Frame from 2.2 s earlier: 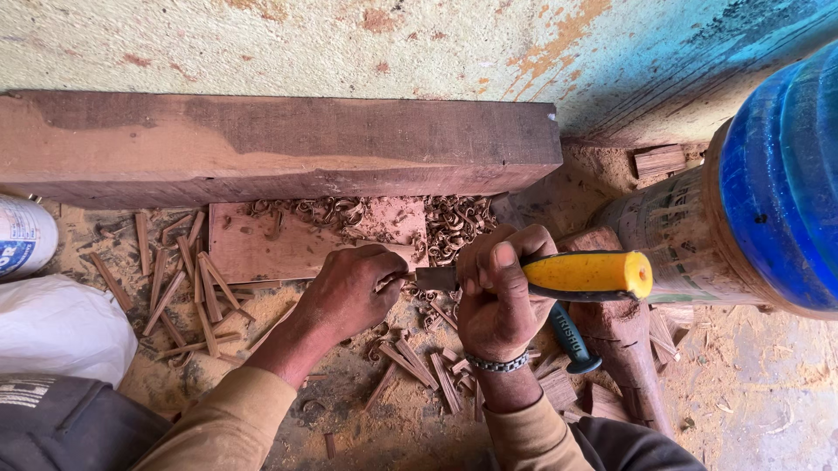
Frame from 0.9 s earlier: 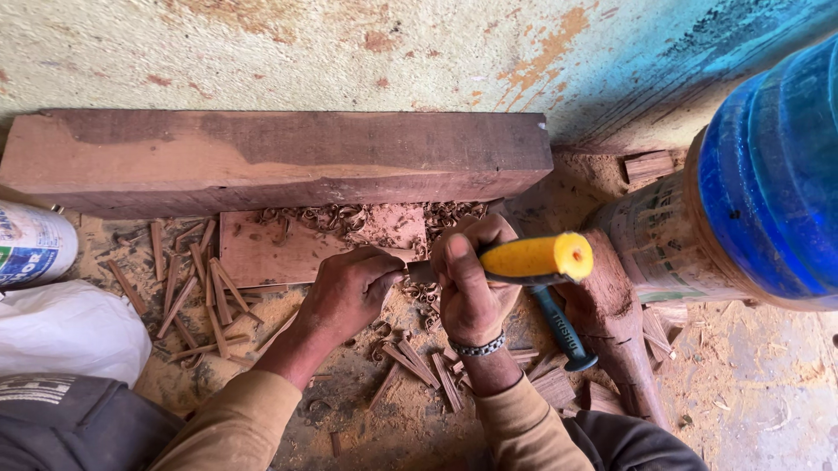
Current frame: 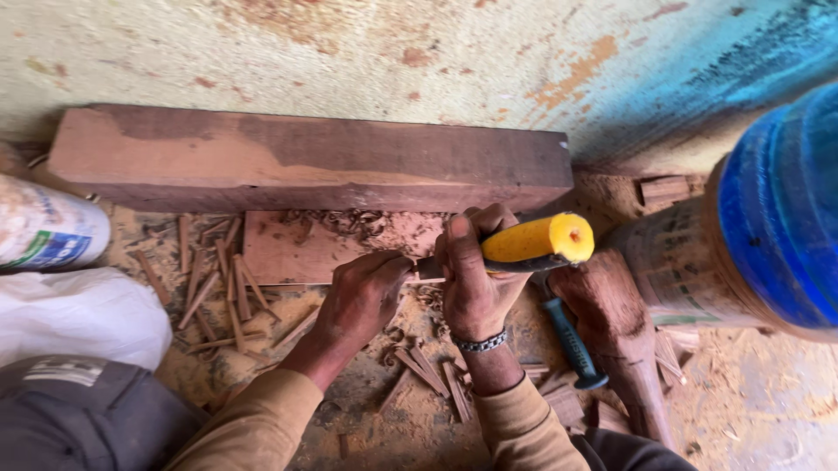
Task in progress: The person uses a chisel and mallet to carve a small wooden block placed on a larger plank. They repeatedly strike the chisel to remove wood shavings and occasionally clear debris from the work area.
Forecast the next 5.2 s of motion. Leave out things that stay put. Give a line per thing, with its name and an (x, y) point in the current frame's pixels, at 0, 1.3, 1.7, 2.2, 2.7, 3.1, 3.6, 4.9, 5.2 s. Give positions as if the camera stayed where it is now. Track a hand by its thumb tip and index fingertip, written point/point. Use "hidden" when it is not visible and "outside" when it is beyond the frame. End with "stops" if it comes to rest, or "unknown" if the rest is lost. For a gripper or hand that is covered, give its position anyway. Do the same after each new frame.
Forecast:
yellow-handled chisel: (511, 249) (487, 231) (491, 237) (522, 242) (493, 245) (484, 259) (481, 257) (478, 247) (477, 245)
small wooden peg: (411, 271) (406, 273) (396, 271) (381, 267) (378, 260) (384, 260) (382, 264) hidden hidden
left hand: (397, 275)/(409, 271) (399, 270)/(407, 263) (392, 281)/(396, 274) (357, 303)/(358, 252) (371, 256)/(374, 259) (383, 247)/(380, 258) (389, 251)/(382, 262) (382, 266)/(396, 261) (376, 271)/(397, 257)
right hand: (457, 223)/(475, 244) (436, 210)/(444, 225) (442, 216)/(457, 229) (480, 211)/(488, 232) (448, 224)/(457, 222) (440, 230)/(452, 246) (437, 227)/(449, 247) (433, 220)/(447, 241) (432, 219)/(441, 238)

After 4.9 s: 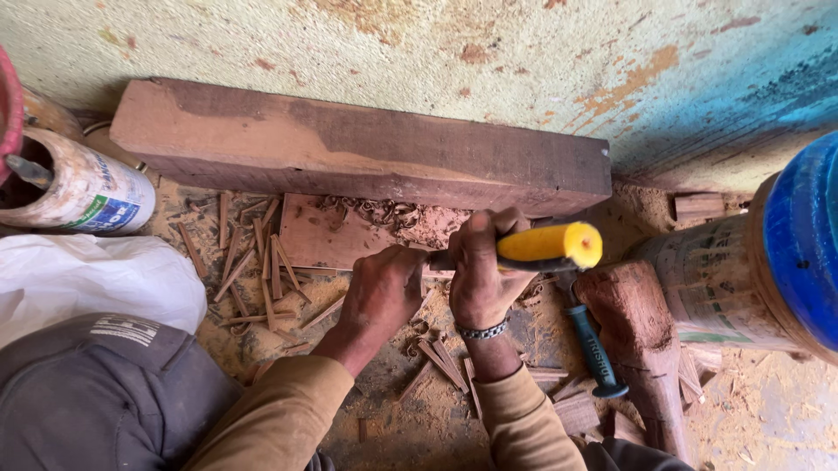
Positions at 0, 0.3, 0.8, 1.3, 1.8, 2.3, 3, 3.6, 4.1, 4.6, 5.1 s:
yellow-handled chisel: (520, 249) (519, 247) (503, 247) (516, 246) (538, 243) (540, 252) (521, 247) (510, 245) (514, 248) (522, 255) (506, 259)
left hand: (413, 261)/(427, 258) (407, 265)/(430, 254) (414, 263)/(431, 252) (414, 262)/(431, 257) (419, 266)/(426, 267) (425, 263)/(427, 261) (418, 263)/(431, 258) (413, 272)/(433, 260) (413, 280)/(438, 250) (419, 281)/(447, 253) (420, 289)/(446, 255)
right hand: (477, 218)/(488, 240) (476, 217)/(483, 237) (462, 216)/(468, 229) (477, 222)/(485, 213) (496, 212)/(509, 234) (502, 217)/(510, 232) (479, 217)/(492, 240) (468, 222)/(473, 232) (474, 217)/(483, 227) (481, 221)/(488, 243) (469, 221)/(471, 237)

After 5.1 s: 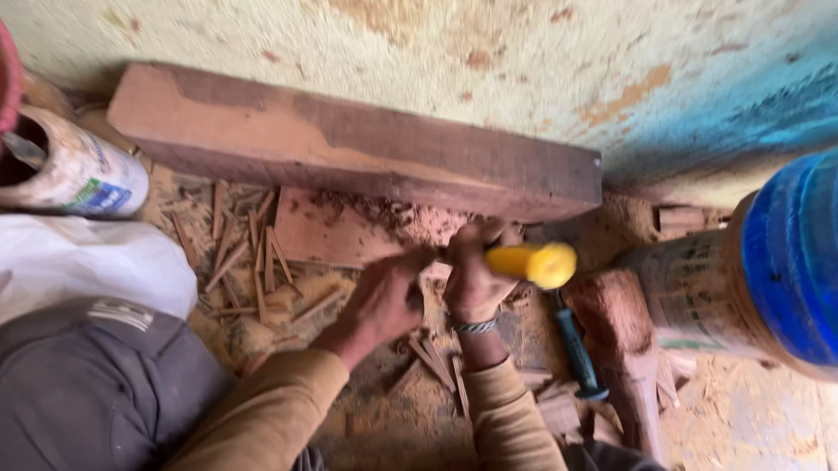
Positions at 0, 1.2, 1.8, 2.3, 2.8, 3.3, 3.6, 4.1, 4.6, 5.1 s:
yellow-handled chisel: (505, 262) (661, 270) (610, 370) (622, 343) (610, 343) (621, 342) (628, 343) (620, 338) (617, 338) (623, 341)
small wooden peg: hidden hidden hidden hidden hidden hidden hidden hidden (371, 214) (421, 217)
left hand: (417, 288)/(445, 255) (439, 254)/(452, 236) (400, 247)/(417, 242) (381, 260)/(384, 248) (311, 233)/(308, 225) (465, 255)/(479, 245) (395, 251)/(397, 231) (425, 263)/(441, 245) (374, 239)/(366, 230) (414, 244)/(415, 226)
right hand: (471, 223)/(472, 239) (631, 226)/(637, 244) (575, 342)/(583, 333) (606, 318)/(607, 314) (591, 320)/(597, 310) (606, 321)/(602, 320) (614, 319)/(614, 318) (602, 316)/(599, 316) (599, 315)/(597, 313) (609, 319)/(607, 318)

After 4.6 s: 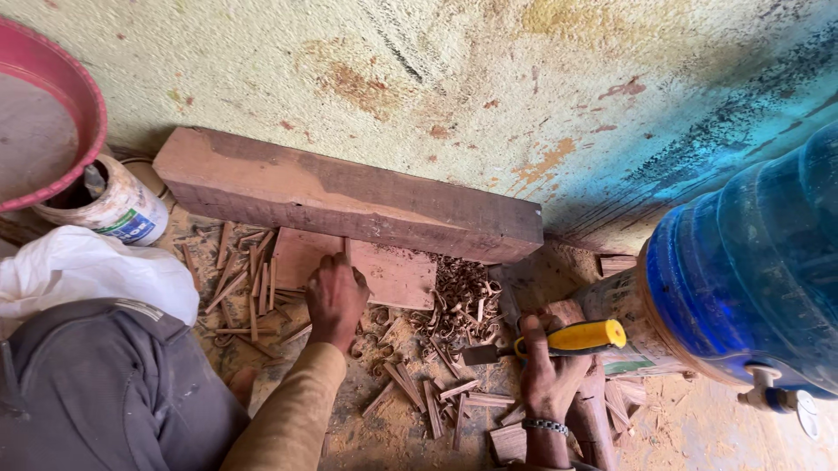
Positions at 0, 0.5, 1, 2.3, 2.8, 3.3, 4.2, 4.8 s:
yellow-handled chisel: (550, 343) (556, 346) (566, 339) (507, 330) (498, 329) (494, 326) (489, 326) (483, 327)
small wooden peg: (347, 249) (389, 252) (414, 261) (391, 282) stops
small wooden peg: (377, 399) (377, 399) (377, 399) hidden (408, 366) (438, 342) (439, 312) (404, 266)
left hand: (349, 272)/(343, 265) (385, 276)/(386, 262) (384, 271)/(416, 253) (368, 410)/(370, 392) (396, 390)/(412, 351) (431, 365)/(455, 340) (428, 302)/(436, 278) (383, 263)/(385, 254)
right hand: (533, 322)/(535, 324) (541, 325)/(544, 328) (554, 319)/(544, 333) (493, 339)/(502, 313) (485, 338)/(497, 306) (482, 339)/(499, 301) (473, 341)/(495, 299) (467, 343)/(496, 298)

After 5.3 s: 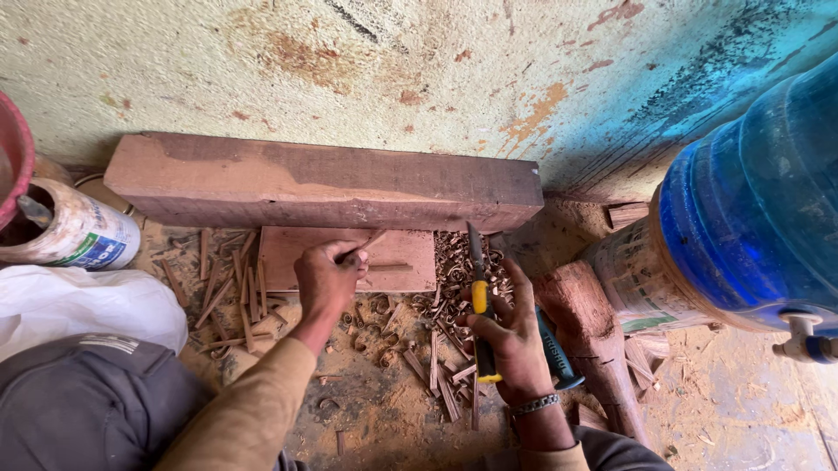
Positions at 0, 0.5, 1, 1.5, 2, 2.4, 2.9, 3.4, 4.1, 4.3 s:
yellow-handled chisel: (481, 298) (476, 290) (402, 335) (392, 341) (384, 329) (381, 314) (378, 306) (387, 324) (386, 302) (381, 287)
small wooden peg: (368, 243) (383, 243) (382, 245) (382, 245) (386, 243) (384, 238) (380, 233) (385, 253) (385, 230) (384, 231)
left hand: (358, 255)/(356, 245) (383, 276)/(354, 240) (385, 279)/(348, 234) (385, 277)/(338, 229) (393, 271)/(336, 229) (394, 271)/(333, 229) (385, 268)/(329, 227) (386, 273)/(331, 231) stops
right hand: (471, 320)/(513, 262) (471, 322)/(499, 272) (398, 355)/(417, 316) (389, 355)/(405, 320) (377, 338)/(397, 307) (380, 330)/(395, 297) (382, 326)/(392, 294) (385, 325)/(398, 296) (380, 299)/(392, 268) (381, 290)/(391, 264)

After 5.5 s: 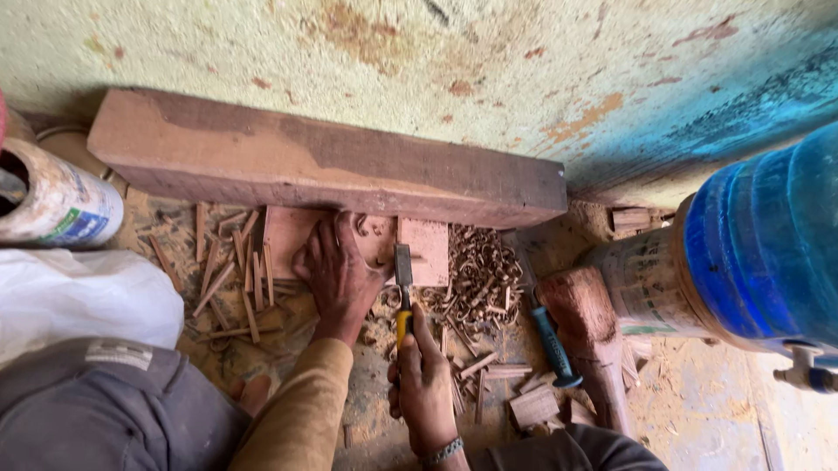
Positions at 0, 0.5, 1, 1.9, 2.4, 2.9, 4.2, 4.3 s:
yellow-handled chisel: (405, 322) (399, 325) (404, 324) (401, 299) (418, 310) (449, 336) (400, 335) (400, 337)
left hand: (402, 266)/(344, 212) (399, 263)/(344, 209) (405, 257)/(341, 211) (406, 259)/(343, 214) (408, 269)/(344, 207) (394, 257)/(383, 250) (386, 271)/(350, 212) (383, 270)/(350, 213)
right hand: (409, 343)/(416, 315) (403, 339)/(412, 312) (406, 334)/(412, 309) (404, 318)/(413, 290) (427, 322)/(429, 295) (460, 349)/(461, 319) (404, 349)/(411, 322) (405, 347)/(410, 320)

